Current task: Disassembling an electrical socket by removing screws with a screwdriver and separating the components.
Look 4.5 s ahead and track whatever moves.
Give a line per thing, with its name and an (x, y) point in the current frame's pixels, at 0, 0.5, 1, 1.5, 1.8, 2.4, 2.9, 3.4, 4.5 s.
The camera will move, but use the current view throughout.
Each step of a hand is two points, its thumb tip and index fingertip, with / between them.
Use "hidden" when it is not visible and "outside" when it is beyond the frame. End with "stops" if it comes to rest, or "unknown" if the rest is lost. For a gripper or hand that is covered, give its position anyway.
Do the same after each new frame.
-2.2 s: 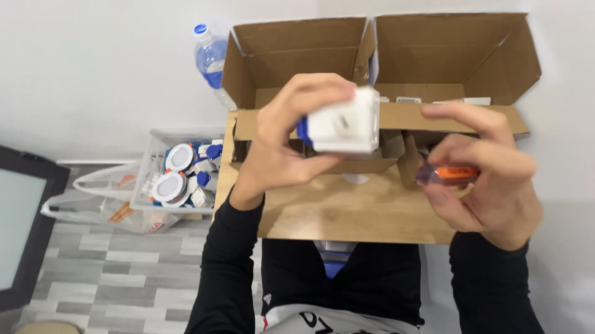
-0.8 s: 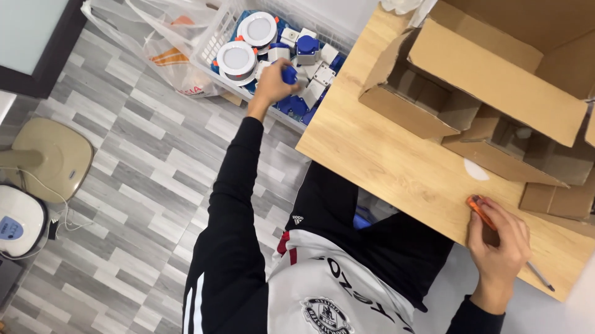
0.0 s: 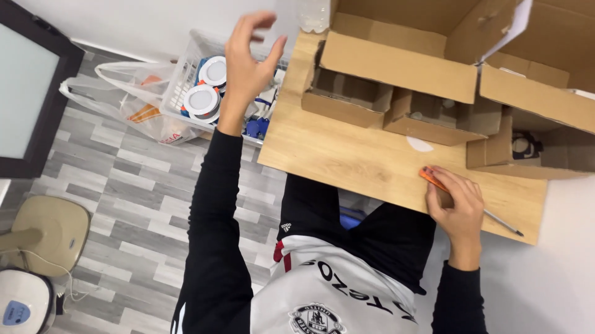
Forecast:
blue socket cover with black terminal block: hidden hidden hidden (379, 35) (446, 26) (415, 175) (411, 184) (413, 179) (418, 173)
black rubber gasket: hidden hidden hidden hidden hidden hidden hidden (507, 145) (421, 178)
left hand: (283, 40)/(276, 22) (415, 40)/(388, 3) (430, 49)/(380, 49) (438, 25)/(384, 20) (467, 3)/(436, 22) (402, 184)/(426, 192) (408, 191)/(426, 198) (409, 197)/(418, 166) (413, 177)/(418, 181)
right hand: (434, 183)/(432, 174) (448, 183)/(453, 177) (451, 181)/(457, 176) (450, 180)/(459, 175) (451, 182)/(461, 174) (539, 130)/(520, 136) (500, 137)/(501, 143) (516, 143)/(538, 162) (425, 187)/(427, 186)

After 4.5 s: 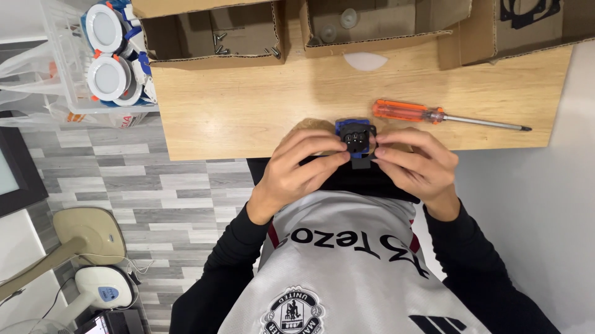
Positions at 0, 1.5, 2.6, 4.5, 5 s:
black rubber gasket: (359, 146) (355, 136) (354, 145) (347, 136) (345, 138)
left hand: (343, 154)/(351, 158) (343, 145)/(349, 145) (347, 160)/(345, 152) (358, 158)/(346, 108) (355, 159)/(342, 108)

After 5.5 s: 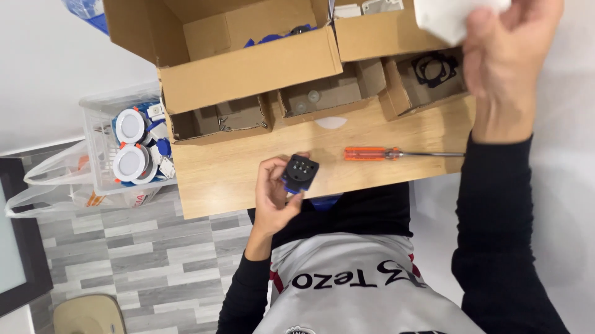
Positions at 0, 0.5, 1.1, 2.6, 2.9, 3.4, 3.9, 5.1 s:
blue socket cover with black terminal block: (299, 173) (265, 179) (315, 189) (323, 199) (324, 201) (322, 197) (313, 184) (306, 181)
black rubber gasket: (300, 173) (265, 180) hidden hidden hidden hidden hidden hidden
white socket housing: hidden (341, 179) (320, 176) (317, 177) (318, 179) (317, 175) (308, 164) (306, 162)
left hand: (304, 192)/(288, 166) (257, 192)/(258, 157) (335, 202)/(313, 171) (330, 213)/(308, 159) (333, 215)/(311, 165) (330, 208)/(309, 164) (319, 191)/(303, 157) (308, 186)/(300, 154)

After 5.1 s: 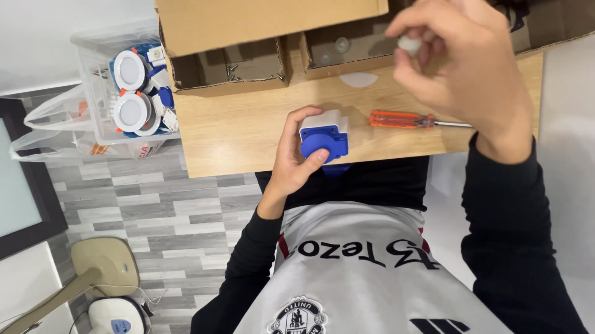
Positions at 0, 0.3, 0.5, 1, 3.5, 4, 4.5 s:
orange-handled screwdriver: (437, 122) (437, 122) (437, 122) (437, 122) (425, 96) (280, 55) (313, 51)
blue socket cover with black terminal block: (323, 144) (322, 142) (321, 143) (324, 145) (339, 134) (328, 124) (341, 127)
white socket housing: (324, 122) (326, 120) (327, 120) (328, 121) (321, 142) (315, 136) (324, 140)
small white cable grommet: (409, 44) (397, 106) (381, 121) (357, 131) hidden hidden hidden
left hand: (325, 149)/(317, 111) (324, 147)/(317, 111) (323, 147)/(317, 109) (327, 152)/(321, 109) (342, 153)/(337, 115) (327, 131)/(329, 104) (342, 143)/(337, 107)
right hand: (401, 50)/(391, 39) (393, 116)/(392, 102) (374, 132)/(378, 118) (358, 137)/(357, 127) (519, 115)/(490, 96) (350, 78)/(324, 74) (387, 74)/(386, 34)

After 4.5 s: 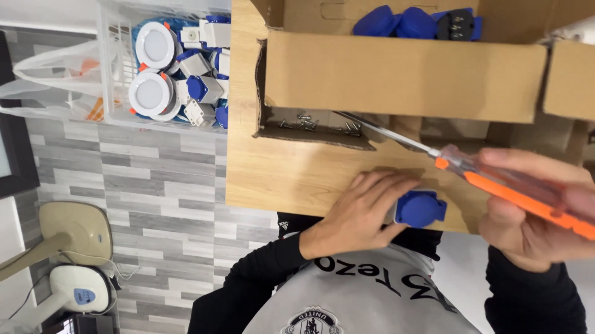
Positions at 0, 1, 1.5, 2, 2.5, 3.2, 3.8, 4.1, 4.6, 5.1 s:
orange-handled screwdriver: (451, 161) (593, 276) (594, 278) (587, 278) outside outside outside (588, 298) outside outside
blue socket cover with black terminal block: (420, 209) (442, 231) (442, 231) (442, 231) (442, 231) (429, 220) (430, 225) stops
white socket housing: (394, 212) (428, 248) hidden hidden hidden (409, 237) stops
small metal screw: (338, 113) (397, 195) (418, 224) (411, 228) (432, 237) (495, 275) (508, 289) (461, 242) (528, 306) (517, 298)
left hand: (413, 221)/(417, 182) (414, 222)/(412, 206) (410, 230)/(414, 226) (406, 233)/(405, 231) (431, 249)/(431, 243) (420, 235)/(441, 222) (430, 242)/(442, 226) stops
right hand: (499, 182)/(522, 153) outside outside outside outside outside (547, 275)/outside outside/(574, 252) (582, 309)/outside (534, 311)/outside

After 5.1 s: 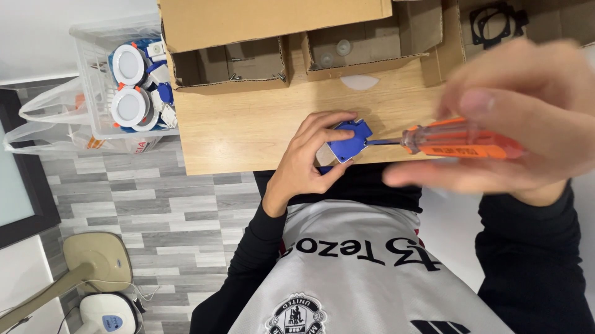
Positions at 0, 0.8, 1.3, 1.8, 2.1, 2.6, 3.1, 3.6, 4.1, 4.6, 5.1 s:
orange-handled screwdriver: (423, 139) (421, 140) (426, 143) (421, 141) (423, 146) (419, 146) (421, 150) (418, 150) (422, 156) (422, 131) (462, 147)
white socket housing: (325, 155) (326, 154) (326, 153) (327, 154) (326, 154) (327, 155) (327, 156) (327, 155) (328, 156) (333, 154) (332, 139)
small metal screw: (364, 143) (365, 142) (366, 142) (366, 141) (366, 143) (367, 142) (368, 143) (368, 142) (368, 143) (370, 130) hidden
left hand: (353, 158)/(352, 136) (348, 157)/(353, 138) (347, 158)/(353, 138) (348, 158)/(353, 138) (347, 158)/(353, 139) (341, 162)/(352, 137) (340, 162)/(353, 138) (342, 162)/(353, 137) (342, 162)/(353, 138) (356, 157)/(353, 136) (358, 160)/(348, 136)
right hand: (399, 161)/(453, 94) (388, 145)/(461, 101) (472, 127)/(412, 122) (408, 156)/(444, 103) (386, 178)/(461, 110) (465, 147)/(422, 136) (383, 189)/(444, 128) (464, 153)/(424, 140) (452, 154)/(414, 145) (426, 150)/(457, 77) (519, 138)/(514, 141)

